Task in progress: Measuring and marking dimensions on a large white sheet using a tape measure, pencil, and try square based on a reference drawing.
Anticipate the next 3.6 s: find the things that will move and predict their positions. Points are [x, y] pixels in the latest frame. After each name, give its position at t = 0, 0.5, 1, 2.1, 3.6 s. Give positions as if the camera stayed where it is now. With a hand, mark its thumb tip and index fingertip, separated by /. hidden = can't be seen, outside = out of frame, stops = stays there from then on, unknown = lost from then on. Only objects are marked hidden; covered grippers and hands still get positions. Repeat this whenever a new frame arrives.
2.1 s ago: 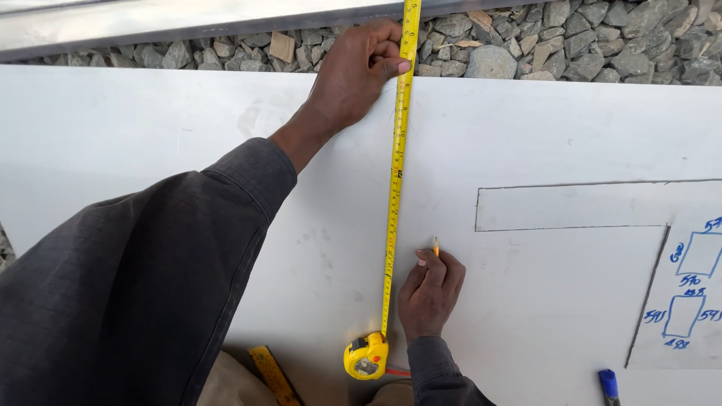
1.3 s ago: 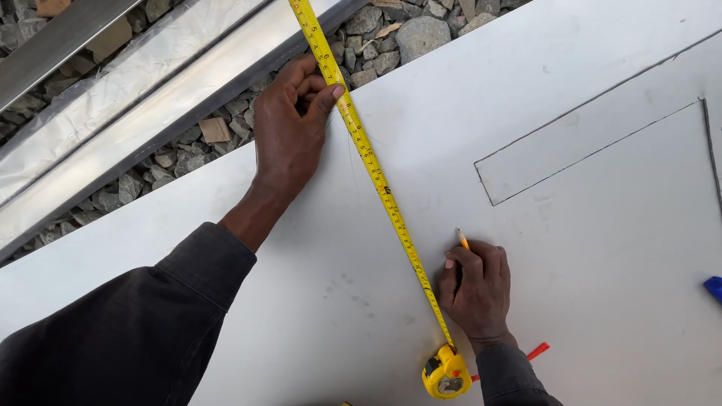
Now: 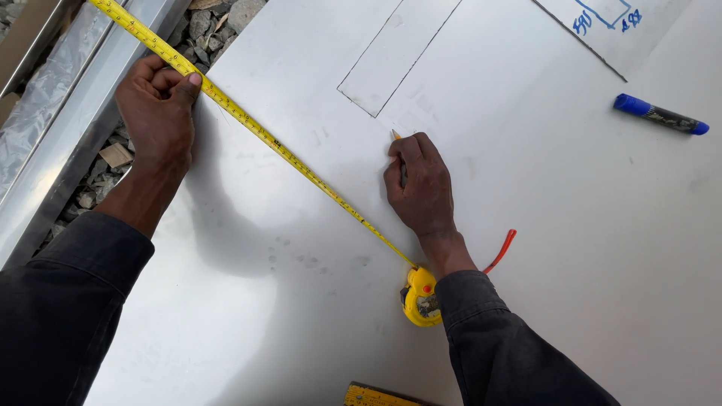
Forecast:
yellow tape measure: [302, 168] [299, 174] [322, 184] [368, 225] [353, 211]
orange pencil: [398, 139] [442, 242] [478, 285] [514, 317] [489, 303]
left hand: [201, 70]/[183, 60] [199, 73]/[184, 64] [181, 78]/[151, 63] [176, 83]/[202, 89] [175, 83]/[198, 95]
right hand: [403, 160]/[395, 158] [411, 241]/[426, 232] [469, 300]/[467, 296] [498, 324]/[499, 314] [475, 308]/[476, 301]

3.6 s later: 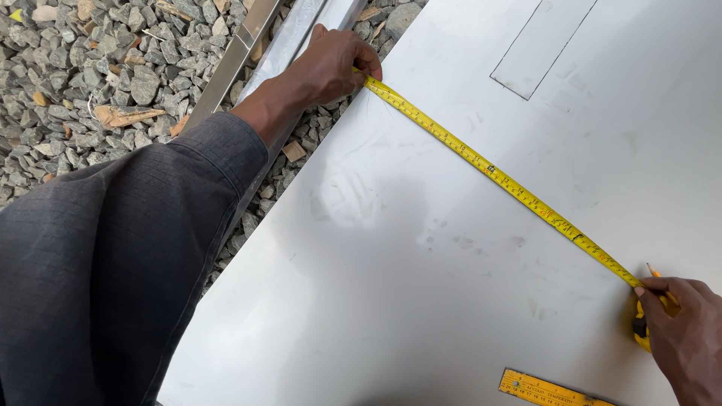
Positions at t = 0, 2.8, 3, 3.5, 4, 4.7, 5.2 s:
yellow tape measure: [513, 188] [573, 224] [581, 231] [537, 192] [537, 193] [540, 191] [544, 191]
orange pencil: [662, 284] outside outside [705, 288] [705, 288] [704, 284] [703, 282]
left hand: [357, 78]/[376, 87] [369, 70]/[375, 77] [370, 71]/[374, 79] [373, 71]/[377, 78] [372, 73]/[378, 80] [373, 69]/[382, 77] [379, 68]/[383, 73]
right hand: [645, 290]/[643, 283] outside [717, 336]/outside [661, 292]/[673, 293] [664, 289]/[673, 292] [661, 285]/[672, 287] [661, 283]/[673, 287]

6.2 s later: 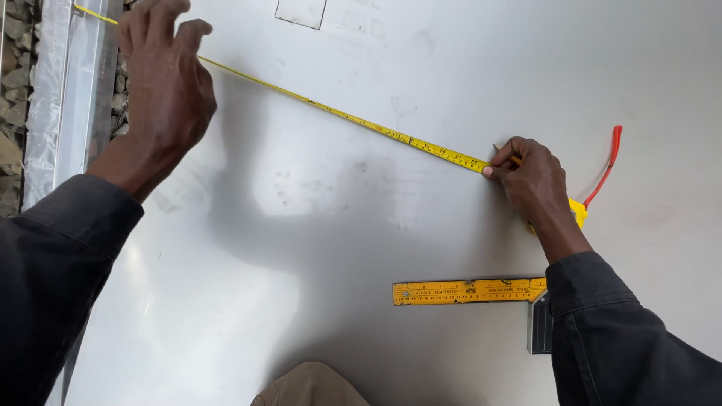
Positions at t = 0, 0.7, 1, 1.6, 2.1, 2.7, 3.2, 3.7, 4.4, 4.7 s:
yellow tape measure: [367, 124] [377, 127] [398, 132] [476, 166] [469, 161] [474, 158] [461, 163] [459, 162] [390, 136] [340, 119]
orange pencil: [513, 159] [508, 152] [547, 163] outside outside [659, 190] outside outside [518, 151] [534, 159]
left hand: [178, 69]/[202, 29] [439, 144]/[458, 152] [439, 144]/[456, 154] [436, 147]/[456, 160] [438, 147]/[457, 157] [434, 145]/[456, 154] [433, 151]/[453, 160] [436, 151]/[453, 159] [306, 96]/[303, 82] [151, 56]/[147, 47]
right hand: [486, 173]/[494, 169] [487, 167]/[494, 164] [527, 202]/[536, 181] outside [712, 268]/outside [618, 220]/[634, 196] [685, 259]/[716, 234] [682, 251]/[719, 225] [493, 171]/[503, 166] [499, 171]/[508, 170]

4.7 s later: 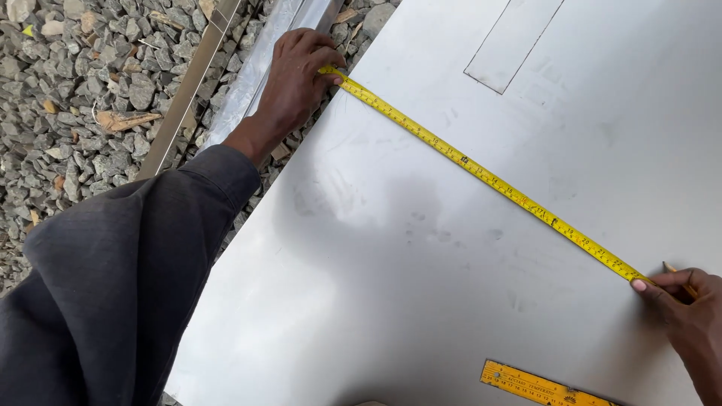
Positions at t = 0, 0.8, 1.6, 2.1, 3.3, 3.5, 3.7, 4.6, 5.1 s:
yellow tape measure: [491, 179] [489, 180] [502, 186] [517, 193] [523, 197] [519, 195] stops
right hand: [636, 282]/[646, 284] [653, 293]/[657, 306] [635, 284]/[639, 289] [633, 281]/[638, 285] [635, 282]/[640, 289] stops

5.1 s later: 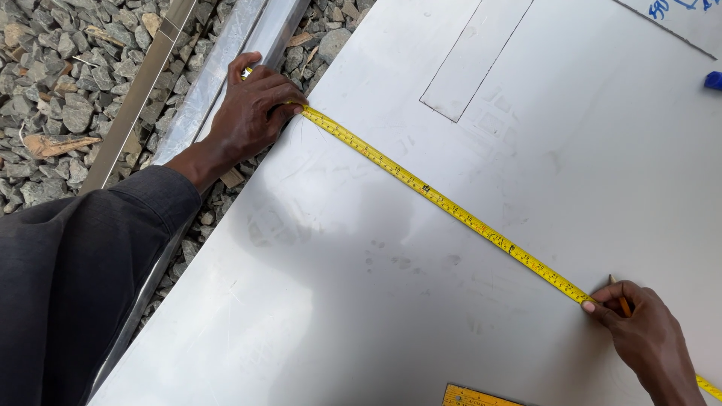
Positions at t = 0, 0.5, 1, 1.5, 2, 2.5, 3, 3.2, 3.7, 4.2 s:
yellow tape measure: [474, 223] [491, 233] [518, 247] [518, 247] [591, 293] [608, 306] [607, 304] [606, 302] [607, 301] [614, 304]
orange pencil: [623, 302] [624, 301] [623, 294] [618, 289] [635, 298] [698, 385] [670, 353] stops
left hand: [300, 104]/[303, 107] [296, 102]/[302, 106] [351, 127]/[378, 117] [582, 285]/[592, 284] [589, 289]/[600, 295] [590, 290]/[603, 301] [589, 287]/[602, 299] [588, 286]/[601, 297] [588, 286]/[601, 295] [599, 286]/[609, 297]
right hand: [586, 305]/[592, 312] [585, 302]/[592, 307] [584, 297]/[595, 299] [589, 295]/[594, 293] [608, 303]/[619, 294] [699, 376]/[675, 360] [668, 345]/[649, 335] [663, 342]/[646, 334] stops

